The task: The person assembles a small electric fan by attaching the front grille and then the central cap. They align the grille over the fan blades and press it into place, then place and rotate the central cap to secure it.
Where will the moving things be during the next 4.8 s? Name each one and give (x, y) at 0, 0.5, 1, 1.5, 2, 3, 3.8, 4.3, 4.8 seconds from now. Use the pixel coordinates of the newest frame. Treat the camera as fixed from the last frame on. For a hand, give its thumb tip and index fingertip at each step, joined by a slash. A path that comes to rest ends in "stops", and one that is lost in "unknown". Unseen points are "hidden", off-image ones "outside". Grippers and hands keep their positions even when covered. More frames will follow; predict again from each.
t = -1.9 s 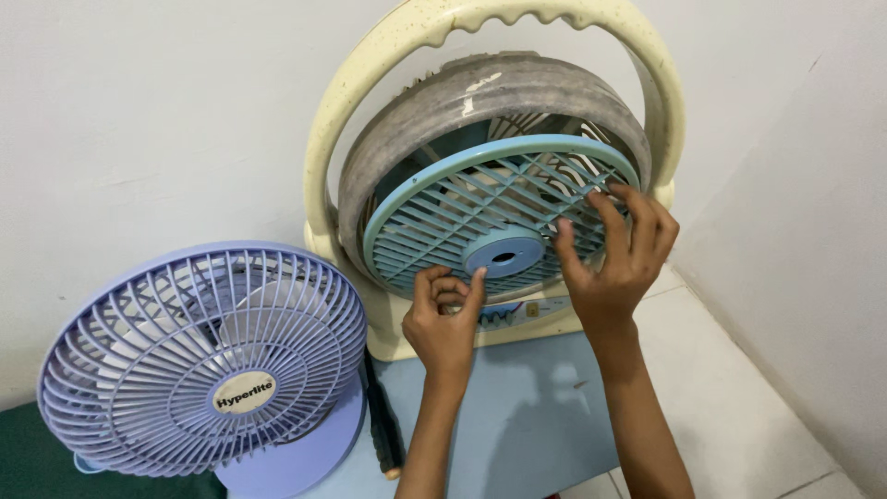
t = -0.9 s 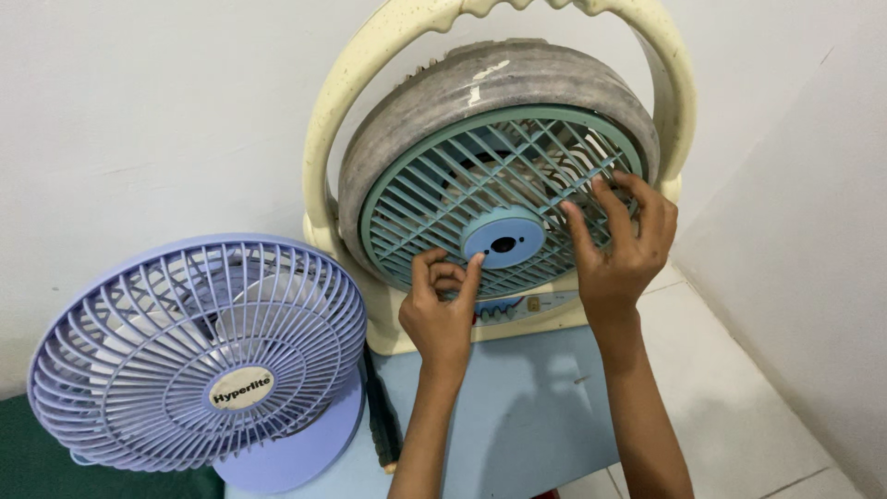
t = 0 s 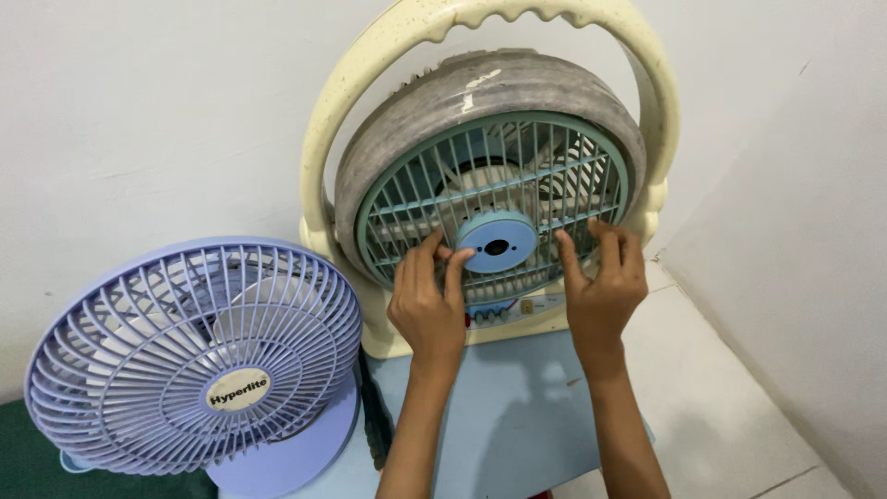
left hand: (469, 250)/(440, 236) (484, 242)/(471, 220) (480, 245)/(488, 206) (490, 245)/(485, 215) (472, 263)/(483, 229) (451, 281)/(445, 241) (467, 268)/(479, 223) (473, 275)/(474, 237) (467, 277)/(479, 235)
right hand: (560, 233)/(591, 226) (532, 269)/(551, 275) (518, 283)/(531, 293) (516, 284)/(511, 216) (513, 275)/(500, 225) (484, 282)/(519, 223) (467, 271)/(538, 239) (470, 270)/(534, 247) (512, 281)/(539, 230)

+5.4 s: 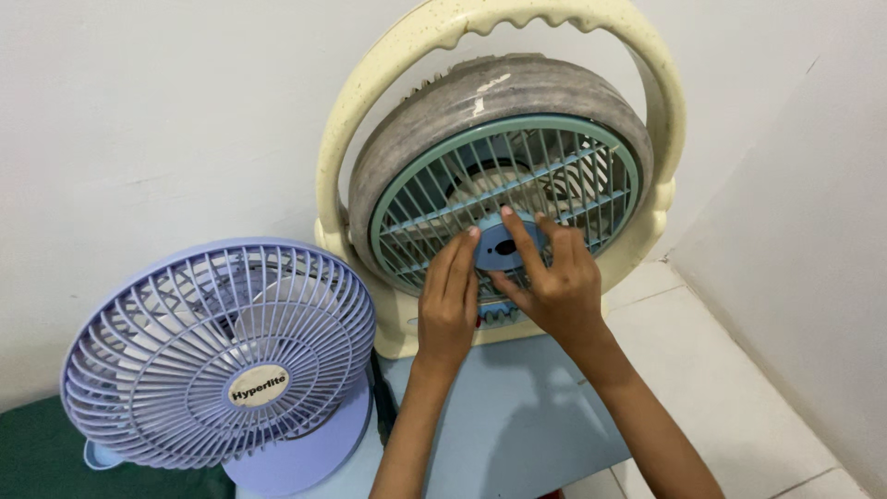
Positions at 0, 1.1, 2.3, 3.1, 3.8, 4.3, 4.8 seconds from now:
left hand: (472, 267)/(472, 229) (464, 264)/(455, 234) (451, 263)/(457, 223) (458, 286)/(473, 238) (484, 276)/(478, 236) (475, 278)/(475, 240) (459, 283)/(458, 246)
right hand: (492, 267)/(505, 212) (486, 257)/(561, 236) (506, 260)/(506, 213) (474, 261)/(542, 243) (505, 284)/(554, 235) (508, 272)/(490, 231) (498, 265)/(494, 219)

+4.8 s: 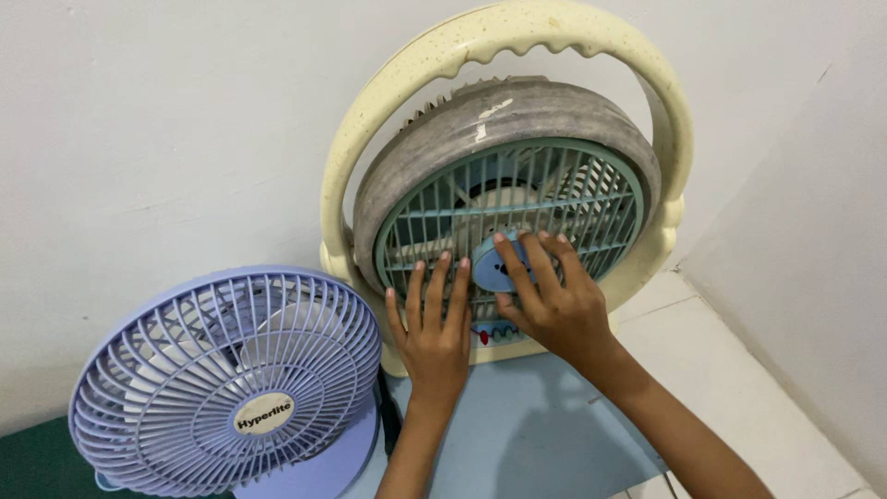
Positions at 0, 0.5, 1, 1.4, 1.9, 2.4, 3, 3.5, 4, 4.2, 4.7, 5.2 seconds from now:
left hand: (465, 301)/(464, 265) (470, 298)/(465, 263) (486, 302)/(474, 264) (490, 296)/(484, 265) (489, 296)/(484, 261) (485, 293)/(478, 278) (483, 294)/(476, 272) (475, 296)/(477, 273) (467, 304)/(474, 271) (467, 305)/(475, 268) (466, 300)/(459, 261) (462, 299)/(458, 263)
right hand: (505, 284)/(500, 239) (485, 281)/(537, 232) (477, 272)/(553, 249) (498, 271)/(539, 272) (523, 280)/(563, 270) (510, 290)/(494, 245) (499, 285)/(519, 235) (483, 280)/(542, 237) (480, 271)/(550, 253) (478, 265)/(547, 260) (486, 274)/(541, 267) (501, 310)/(537, 244)

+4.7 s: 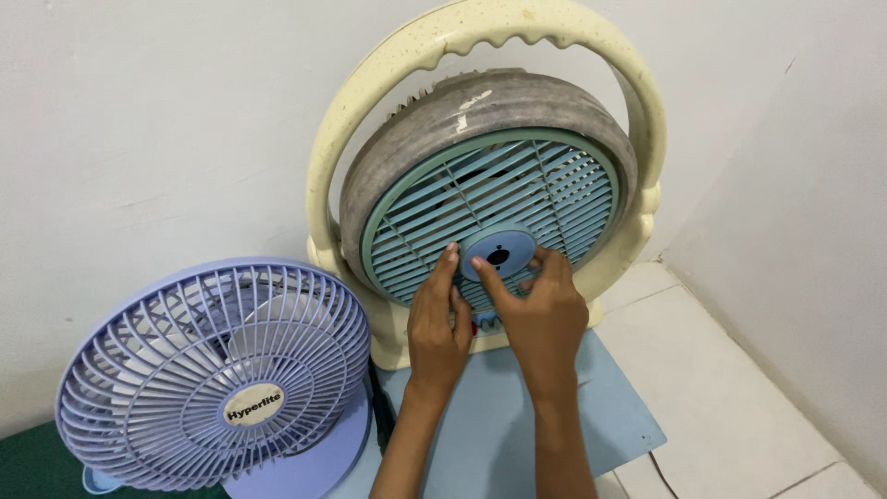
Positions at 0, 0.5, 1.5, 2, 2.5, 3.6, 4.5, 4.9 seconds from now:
round teal fan grille: (491, 223) (495, 222) (497, 219) (498, 218) (497, 218) (491, 224) (372, 317) (372, 317)
left hand: (455, 290)/(448, 251) (452, 289)/(447, 253) (443, 287)/(440, 256) (445, 290)/(441, 256) (446, 289)/(444, 258) (454, 297)/(459, 263) outside outside
right hand: (474, 264)/(529, 257) (490, 299)/(524, 233) (483, 277)/(513, 222) (467, 271)/(542, 226) (467, 268)/(545, 232) (464, 278)/(540, 233) outside outside

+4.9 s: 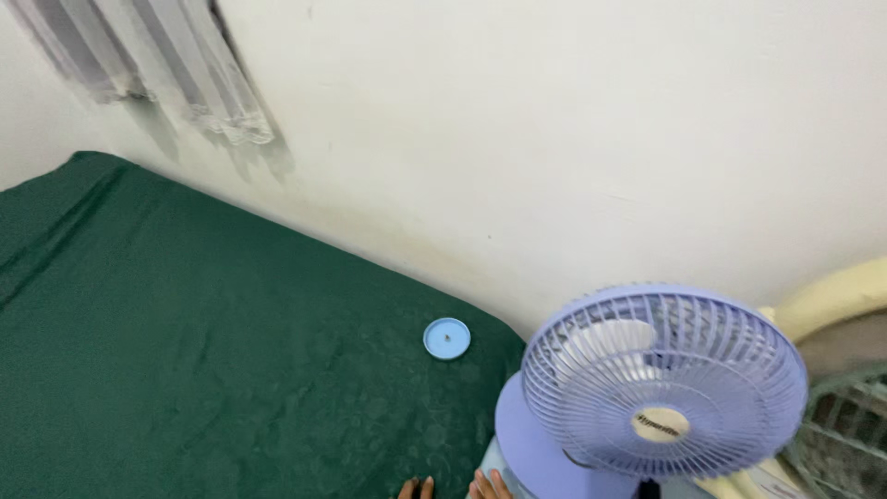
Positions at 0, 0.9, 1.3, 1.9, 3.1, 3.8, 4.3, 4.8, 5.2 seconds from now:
round blue-green central cap: (446, 338) (446, 338) (418, 336) (448, 387) outside outside outside outside outside
left hand: outside/(425, 474) (409, 406)/(397, 373) (396, 395)/(386, 369) (433, 397)/(427, 370) outside outside outside outside outside
right hand: (454, 467)/(460, 432) (417, 357)/(439, 322) (417, 368)/(426, 364) (444, 427)/(460, 408) outside outside outside outside outside

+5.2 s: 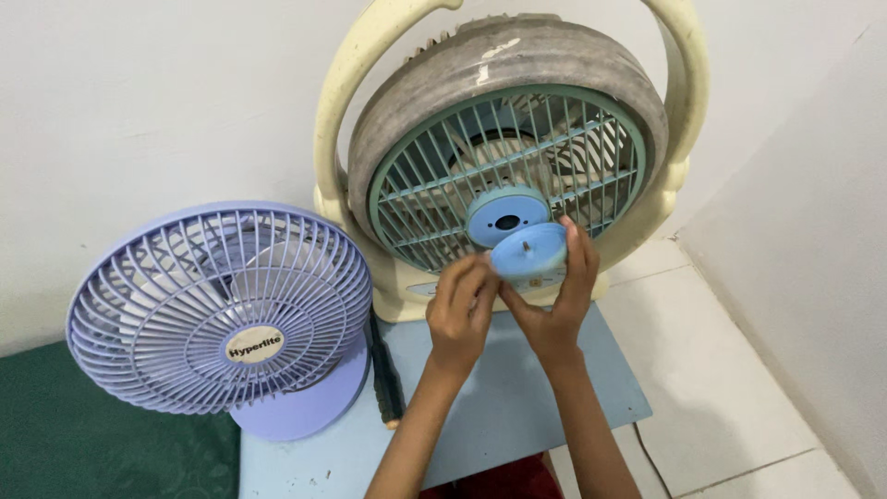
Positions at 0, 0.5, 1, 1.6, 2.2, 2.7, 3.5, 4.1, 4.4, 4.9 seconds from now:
round blue-green central cap: (529, 254) (523, 264) (512, 229) stops
left hand: (494, 275)/(484, 264) (490, 284)/(480, 274) (488, 256)/(474, 240) (491, 252)/(461, 220) (489, 246)/(475, 212) (490, 242)/(479, 215) (490, 238)/(482, 213) (484, 235)/(480, 216) (488, 232)/(489, 214) (494, 249)/(491, 213)
right hand: (498, 275)/(572, 231) (489, 280)/(563, 260) (491, 256)/(543, 219) (494, 256)/(536, 211) (496, 257)/(538, 202) (486, 240)/(549, 226) (496, 258)/(537, 208) (487, 258)/(552, 230) (499, 261)/(557, 230) (495, 258)/(536, 198)

